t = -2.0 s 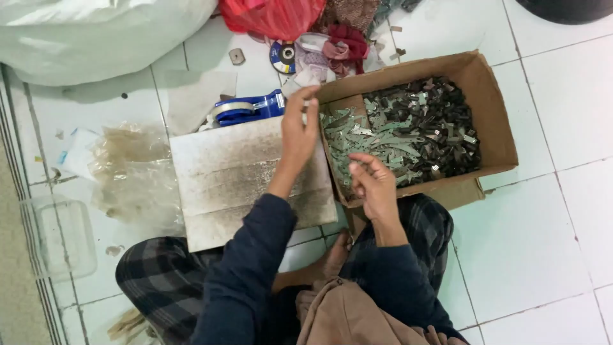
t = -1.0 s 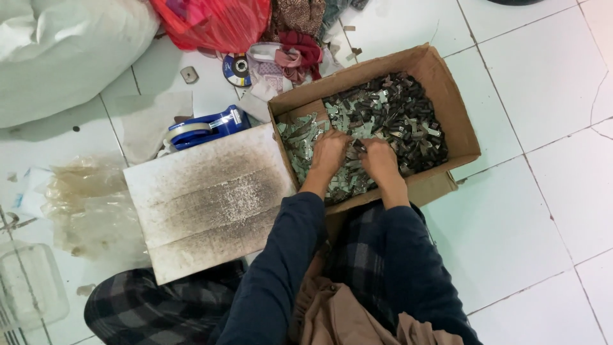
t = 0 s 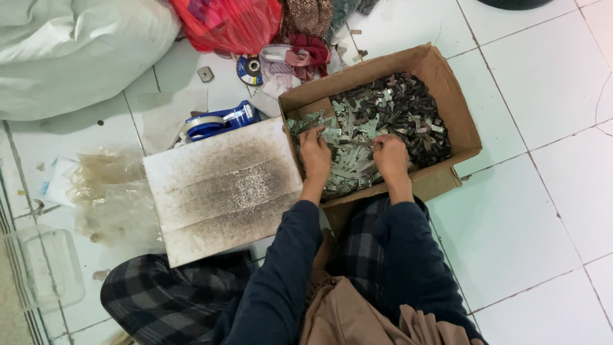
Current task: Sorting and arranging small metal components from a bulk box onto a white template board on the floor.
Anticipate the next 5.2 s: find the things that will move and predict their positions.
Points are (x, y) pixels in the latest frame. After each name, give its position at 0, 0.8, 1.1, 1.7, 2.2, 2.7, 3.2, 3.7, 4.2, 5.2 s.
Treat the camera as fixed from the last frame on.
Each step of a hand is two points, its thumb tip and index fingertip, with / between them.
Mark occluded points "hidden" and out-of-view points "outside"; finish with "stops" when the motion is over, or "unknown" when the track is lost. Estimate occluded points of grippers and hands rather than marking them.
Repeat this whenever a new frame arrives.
curved gray-green metal blade: hidden (258, 158) (222, 173) (227, 168) stops
long pointed gray-green metal blade: hidden hidden hidden hidden hidden (236, 155) (259, 159) (234, 162) stops
left hand: (319, 137)/(323, 126) (256, 172)/(252, 160) (223, 172)/(216, 162) (339, 173)/(342, 164) (332, 163)/(335, 151) (232, 176)/(225, 161) (253, 163)/(250, 150) (332, 154)/(325, 136) (328, 140)/(328, 133) (244, 182)/(244, 169)
right hand: (377, 145)/(374, 143) (282, 160)/(278, 149) (314, 153)/(310, 145) (361, 167)/(357, 163) (339, 161)/(338, 156) (245, 170)/(244, 159) (264, 153)/(262, 144) (342, 147)/(341, 133) (339, 144)/(335, 139) (244, 163)/(241, 149)

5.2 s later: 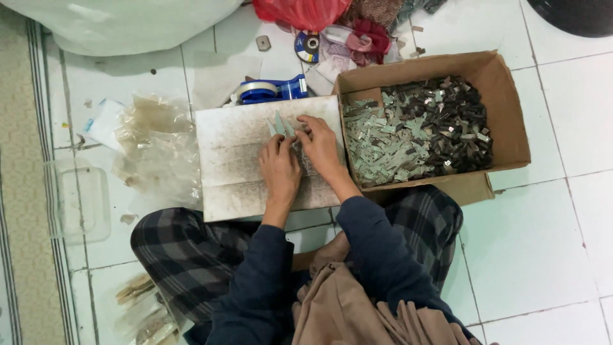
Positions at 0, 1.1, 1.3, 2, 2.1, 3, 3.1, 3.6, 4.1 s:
left hand: (291, 151)/(295, 139) (383, 154)/(382, 151) (393, 142)/(390, 137) (307, 148)/(302, 134) (309, 147)/(304, 134) (367, 152)/(367, 152) (367, 152)/(366, 153) (377, 144)/(380, 139) (375, 143)/(379, 138)
right hand: (296, 132)/(298, 118) (397, 156)/(391, 150) (396, 143)/(392, 140) (309, 134)/(306, 123) (312, 135)/(311, 124) (386, 153)/(386, 131) (388, 156)/(383, 139) (443, 125)/(440, 117) (420, 135)/(428, 124)

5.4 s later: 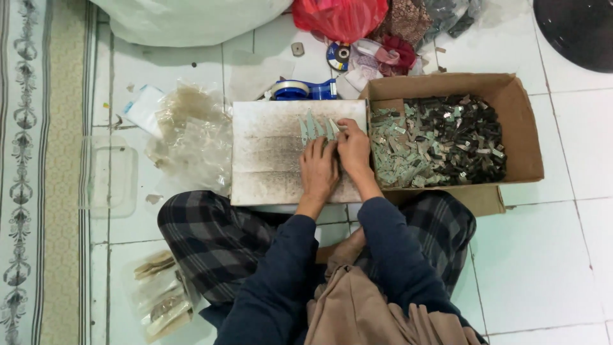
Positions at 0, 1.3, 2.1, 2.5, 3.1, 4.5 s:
left hand: (335, 157)/(336, 142) (398, 173)/(402, 168) (397, 168)/(393, 166) (391, 162)/(392, 149) (387, 173)/(388, 170) (368, 152)/(375, 143)
right hand: (339, 135)/(339, 124) (419, 167)/(419, 167) (427, 160)/(419, 155) (415, 171)/(410, 159) (415, 165)/(415, 166) (396, 141)/(396, 137)

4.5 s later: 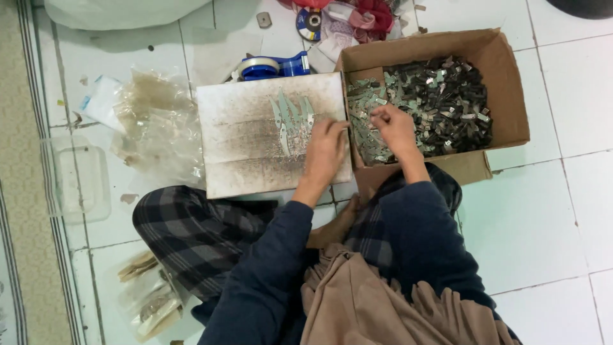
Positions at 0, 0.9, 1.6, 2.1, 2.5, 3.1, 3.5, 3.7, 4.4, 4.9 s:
gray-green metal blade: hidden hidden (353, 124) (295, 135) stops
gray-green metal blade: hidden hidden hidden hidden hidden hidden (382, 109) (364, 112) (330, 131) (304, 135)
left hand: (344, 133)/(350, 124) (371, 128)/(377, 123) (334, 136)/(344, 122) (294, 149)/(298, 138) (367, 129)/(376, 119) (366, 125)/(365, 127) (379, 109)/(383, 96) (363, 113)/(370, 100) (326, 135)/(332, 124) (389, 153)/(390, 146)
right hand: (375, 119)/(374, 114) (385, 152)/(381, 147) (356, 131)/(358, 119) (300, 148)/(299, 129) (379, 102)/(379, 97) (383, 123)/(384, 116) (384, 115)/(380, 112) (367, 116)/(364, 111) (335, 134)/(336, 124) (417, 144)/(416, 140)

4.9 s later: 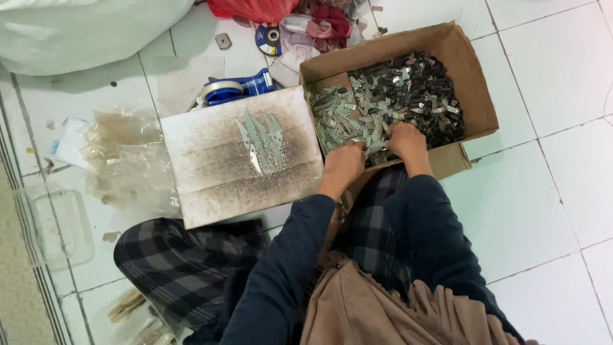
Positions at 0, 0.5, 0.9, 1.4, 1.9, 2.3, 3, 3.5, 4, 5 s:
gray-green metal blade: hidden hidden (352, 132) (281, 149) (285, 152) (285, 152) (285, 152) (285, 152) (285, 152) hidden
gray-green metal blade: hidden hidden hidden hidden hidden hidden hidden (364, 135) (323, 143) hidden
left hand: (361, 156)/(362, 149) (360, 151)/(358, 136) (353, 143)/(351, 135) (291, 172)/(286, 160) (339, 147)/(348, 135) (350, 155)/(347, 154) (346, 154)/(349, 160) (351, 145)/(350, 140) (317, 169)/(314, 152) (236, 193)/(237, 179)
right hand: (391, 142)/(389, 138) (382, 144)/(383, 138) (358, 132)/(358, 123) (278, 147)/(274, 136) (368, 140)/(371, 137) (384, 146)/(383, 149) (379, 145)/(368, 142) (376, 139)/(372, 135) (336, 137)/(331, 133) (236, 168)/(233, 166)

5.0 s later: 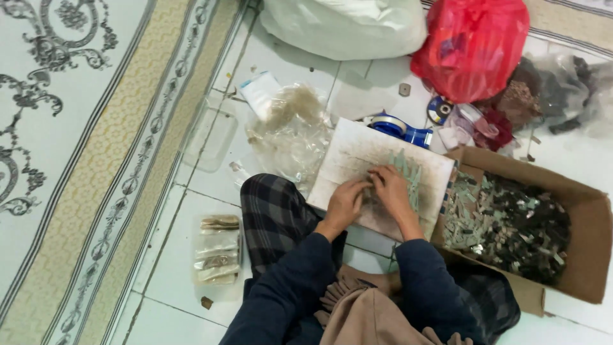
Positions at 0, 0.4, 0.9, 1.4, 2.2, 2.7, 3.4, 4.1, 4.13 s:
small clear plastic bag: hidden hidden hidden (279, 145) (297, 138) (342, 186) (373, 178) (388, 167) (387, 167)
left hand: (361, 193)/(372, 184) (282, 151)/(273, 137) (298, 150)/(286, 140) (269, 138)/(267, 139) (264, 112)/(271, 118) (347, 181)/(345, 166) (364, 164)/(372, 155) (375, 148)/(386, 147) (375, 149)/(386, 147)
right hand: (372, 175)/(369, 172) (302, 161)/(298, 153) (307, 165)/(305, 166) (305, 171)/(304, 171) (339, 185)/(337, 174) (347, 188)/(351, 196) (403, 161)/(408, 158) (419, 150)/(420, 147) (423, 150)/(424, 147)

